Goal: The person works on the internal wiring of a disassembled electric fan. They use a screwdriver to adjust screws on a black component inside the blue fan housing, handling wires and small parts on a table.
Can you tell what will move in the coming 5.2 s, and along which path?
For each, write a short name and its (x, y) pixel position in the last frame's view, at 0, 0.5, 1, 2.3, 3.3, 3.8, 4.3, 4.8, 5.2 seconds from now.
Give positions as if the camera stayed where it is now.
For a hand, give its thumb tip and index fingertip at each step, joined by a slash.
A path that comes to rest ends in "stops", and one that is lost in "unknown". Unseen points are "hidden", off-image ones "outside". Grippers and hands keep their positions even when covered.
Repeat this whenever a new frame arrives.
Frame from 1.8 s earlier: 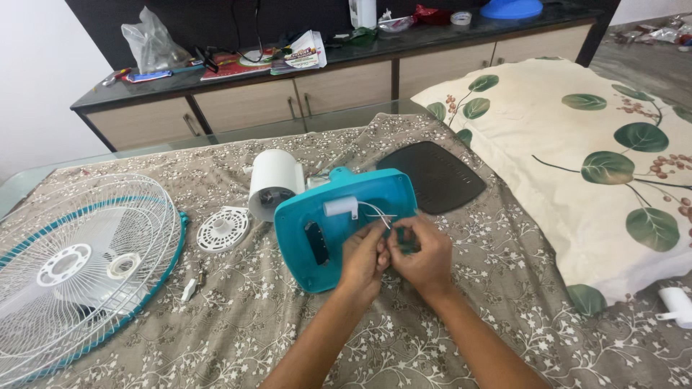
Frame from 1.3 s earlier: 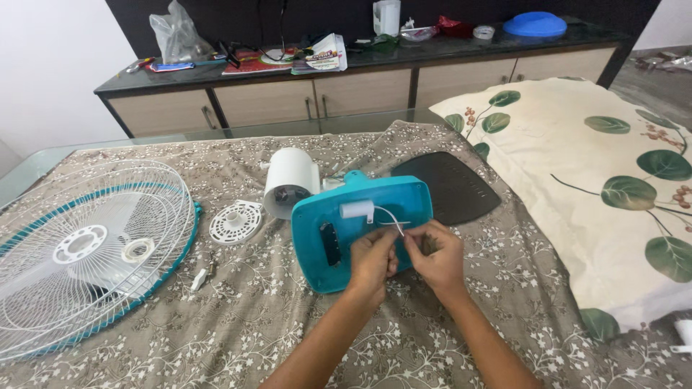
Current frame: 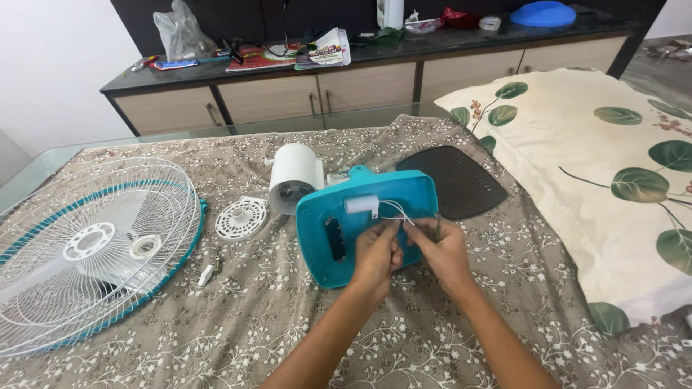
green-handled screwdriver: (437, 229) (422, 242) hidden (431, 238) (448, 223) (449, 223) (456, 225) (394, 225) (394, 234)
left hand: (396, 221)/(401, 227) (402, 224)/(408, 226) (396, 219)/(406, 216) (399, 220)/(408, 219) (402, 218)/(411, 219) (403, 222)/(409, 226) (432, 246)/(423, 256) (352, 207)/(337, 179) (361, 214)/(349, 176)
right hand: (408, 227)/(404, 224) (407, 240)/(411, 232) (408, 236)/(411, 225) (411, 233)/(418, 233) (424, 216)/(416, 229) (418, 220)/(414, 223) (439, 206)/(439, 210) (395, 231)/(392, 223) (392, 241)/(396, 231)

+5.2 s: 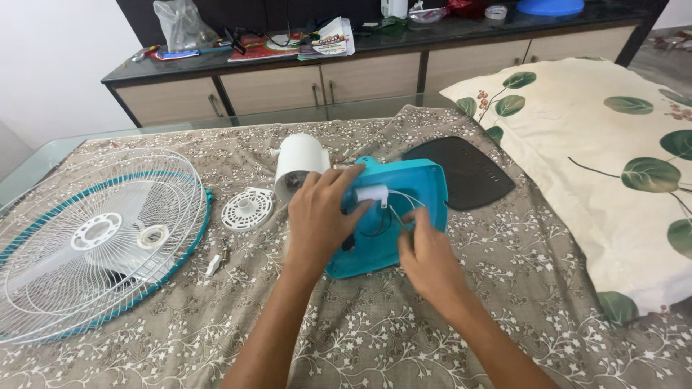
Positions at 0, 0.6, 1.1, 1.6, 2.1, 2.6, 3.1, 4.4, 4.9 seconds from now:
green-handled screwdriver: (404, 225) (402, 232) (403, 227) (391, 211) (411, 239) (392, 217) (410, 230) (401, 221) (405, 223)
right hand: (402, 232)/(406, 222) (397, 234)/(399, 224) (395, 225)/(396, 219) (399, 234)/(396, 215) (406, 228)/(399, 220) (398, 245)/(400, 215) (400, 230)/(401, 205) (403, 229)/(398, 217) (402, 220)/(409, 215)

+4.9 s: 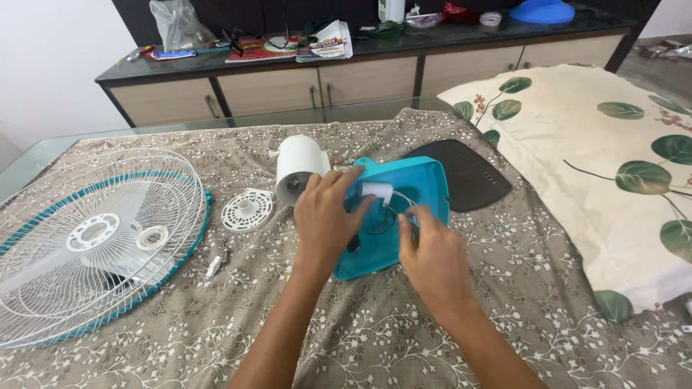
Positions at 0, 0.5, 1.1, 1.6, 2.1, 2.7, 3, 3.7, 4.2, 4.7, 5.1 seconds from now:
white capacitor with wires: (377, 190) (373, 195) (373, 197) (370, 199) (369, 202) (373, 203) (375, 203) (378, 205) (377, 204) (400, 213) (517, 251)
green-handled screwdriver: (405, 221) (397, 216) (415, 224) (399, 213) (398, 219) (474, 236) (550, 242) (558, 245) (416, 222) (434, 223) (551, 251)
left hand: (372, 200)/(360, 168) (377, 199)/(357, 166) (378, 199)/(358, 168) (379, 202)/(358, 166) (378, 205)/(358, 168) (379, 205)/(359, 168) (379, 205)/(359, 168) (380, 206)/(360, 169) (382, 206)/(360, 168) (390, 206)/(358, 170) (383, 200)/(357, 172)
right hand: (403, 219)/(409, 214) (403, 229)/(399, 218) (408, 225)/(412, 211) (384, 210)/(391, 202) (384, 210)/(387, 200) (460, 240)/(460, 230) (531, 249)/(540, 246) (534, 247)/(545, 245) (402, 221)/(405, 200) (417, 216)/(420, 209) (531, 255)/(542, 258)

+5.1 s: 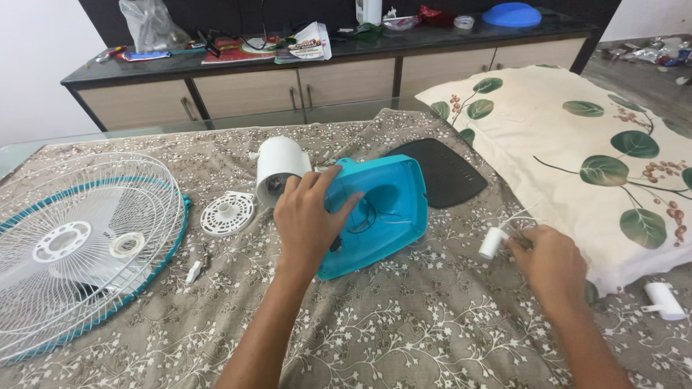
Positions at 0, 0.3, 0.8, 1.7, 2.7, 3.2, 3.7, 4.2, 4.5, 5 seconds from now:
white capacitor with wires: (492, 242) (503, 252) stops
black push-button switch block: (335, 242) (335, 242) (335, 242) (335, 242) (331, 229) (333, 226) (324, 236) (312, 257) (394, 272) (455, 263)
green-handled screwdriver: (523, 241) (530, 249) (452, 231) (362, 236) (354, 241) (360, 244) (359, 254) (343, 267) (427, 266) (491, 261)
left hand: (362, 196)/(336, 170) (356, 201)/(329, 163) (327, 239)/(294, 205) (319, 238)/(315, 231) (318, 238)/(313, 228) (318, 238)/(315, 230) (316, 242)/(312, 227) (318, 247)/(315, 228) (318, 236)/(318, 232) (324, 243)/(321, 229)
right hand: (505, 245)/(515, 248) (519, 252)/(528, 244) (440, 246)/(446, 227) (345, 240)/(358, 230) (325, 246)/(343, 240) (333, 243)/(345, 227) (331, 256)/(338, 235) (327, 273)/(327, 251) (413, 281)/(402, 259) (473, 269)/(472, 246)

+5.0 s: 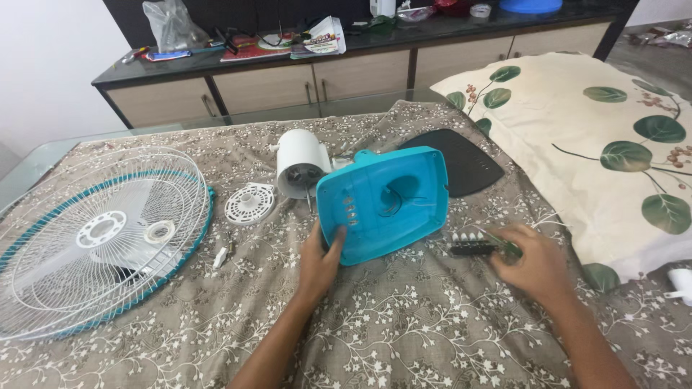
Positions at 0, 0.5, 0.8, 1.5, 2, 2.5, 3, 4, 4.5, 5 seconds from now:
green-handled screwdriver: (507, 247) (454, 279) (455, 278) stops
left hand: (343, 230)/(340, 217) (326, 234)/(302, 208) (306, 240)/(274, 209) (189, 244)/(221, 225) (149, 259)/(185, 228) (140, 259)/(177, 228) (143, 255)/(180, 224) (164, 250)/(197, 221) (170, 250)/(205, 224) (183, 238)/(218, 215)
right hand: (489, 255)/(488, 232) (434, 280)/(441, 255) (420, 270)/(442, 213) (417, 210)/(457, 184) (396, 223)/(405, 202) (393, 226)/(391, 222) (390, 219)/(386, 220) (401, 227)/(402, 215) (430, 219)/(421, 207) (466, 210)/(441, 203)

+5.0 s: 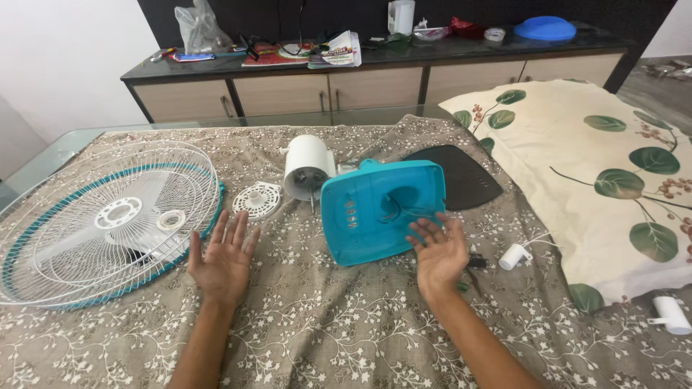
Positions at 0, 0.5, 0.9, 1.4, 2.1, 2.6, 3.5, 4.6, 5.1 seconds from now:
black push-button switch block: (477, 261) (477, 261) (477, 261) (477, 261) (469, 255) (446, 239) (351, 223) (349, 215) (352, 213)
left hand: (193, 230)/(227, 211) (290, 244)/(290, 218) (344, 226)/(322, 204) (349, 238)/(326, 215) (351, 237)/(326, 213) (350, 235)/(330, 215) (332, 228)/(324, 214) (355, 224)/(336, 206) (358, 224)/(338, 208)
right hand: (460, 223)/(437, 215) (458, 215)/(451, 215) (438, 212)/(439, 213) (463, 242)/(463, 226) (470, 268)/(460, 247) (453, 252)/(454, 237) (359, 225)/(360, 219) (360, 219)/(361, 213) (362, 229)/(364, 213)

